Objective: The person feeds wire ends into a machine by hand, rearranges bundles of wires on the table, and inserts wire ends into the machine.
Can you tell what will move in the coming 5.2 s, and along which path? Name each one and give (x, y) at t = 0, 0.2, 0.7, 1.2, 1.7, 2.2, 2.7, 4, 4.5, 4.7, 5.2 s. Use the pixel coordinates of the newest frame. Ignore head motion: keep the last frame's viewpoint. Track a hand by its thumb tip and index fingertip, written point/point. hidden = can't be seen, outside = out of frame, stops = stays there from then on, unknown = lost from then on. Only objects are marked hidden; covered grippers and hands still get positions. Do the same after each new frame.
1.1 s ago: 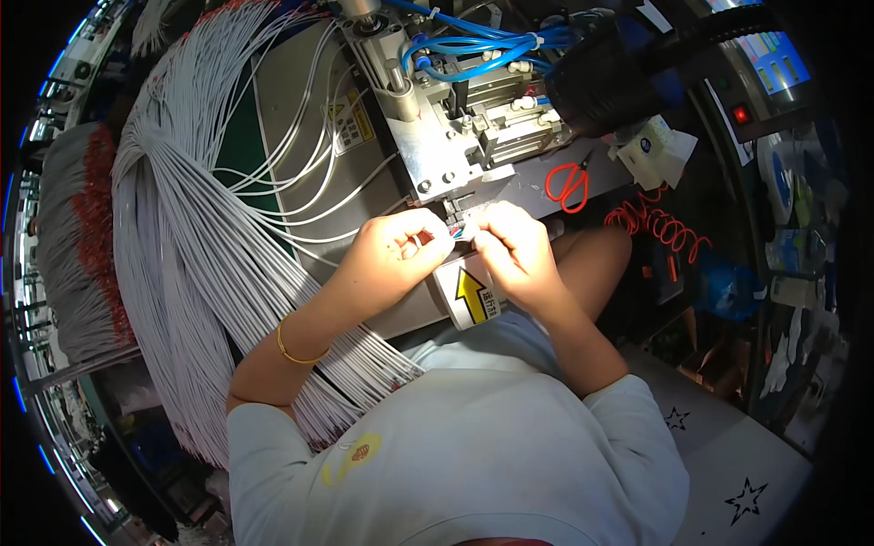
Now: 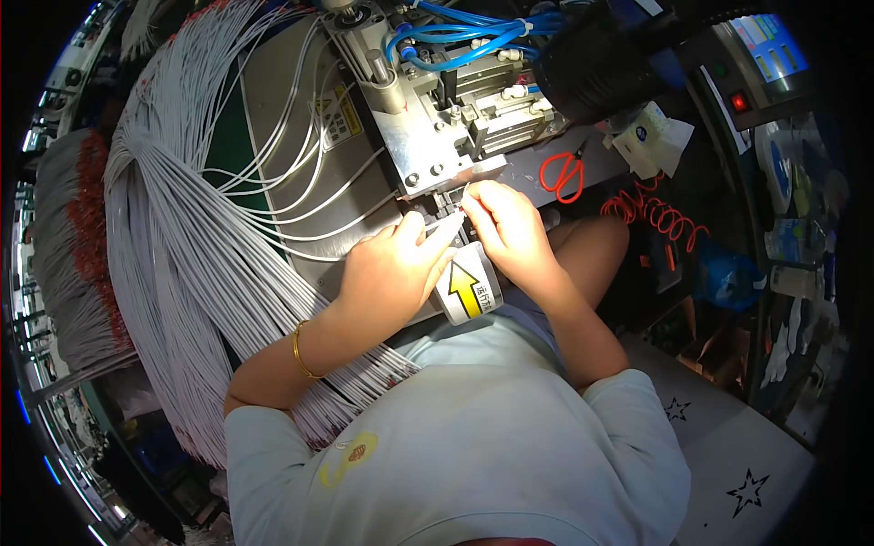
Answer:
white cable with colored wire ends: (317, 257) (318, 257) (311, 261) (301, 227) (301, 227) (301, 227) (301, 227) hidden hidden hidden hidden
small bunch of white cables: hidden hidden hidden (333, 278) (304, 262) (300, 256) (301, 258) (305, 275) (316, 265) (311, 264) (302, 260)
left hand: (450, 256)/(447, 233) (449, 258)/(447, 233) (443, 256)/(447, 233) (432, 314)/(437, 301) (437, 236)/(434, 253) (427, 237)/(416, 236) (431, 248)/(416, 249) (416, 248)/(415, 221) (434, 263)/(450, 223) (427, 248)/(433, 227) (429, 246)/(420, 241)
right hand: (469, 201)/(469, 198) (468, 200)/(469, 195) (462, 209)/(468, 213) (481, 199)/(484, 204) (452, 225)/(453, 211) (448, 230)/(448, 220) (445, 241)/(443, 234) (468, 205)/(472, 211) (464, 208)/(469, 207) (472, 212)/(481, 206) (613, 518)/(552, 509)

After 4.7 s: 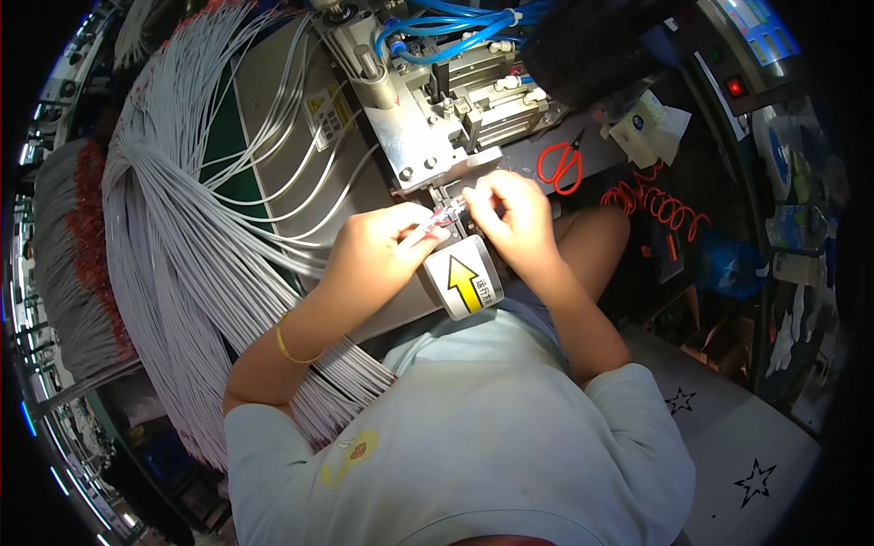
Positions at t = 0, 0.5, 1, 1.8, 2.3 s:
left hand: (422, 244)/(428, 222) (424, 242)/(415, 236) (423, 239)/(417, 233) (426, 239)/(418, 236) (429, 239)/(422, 240)
right hand: (466, 206)/(476, 200) (614, 514)/(546, 506) (711, 452)/(617, 544) (439, 226)/(441, 219) (440, 235)/(444, 227)

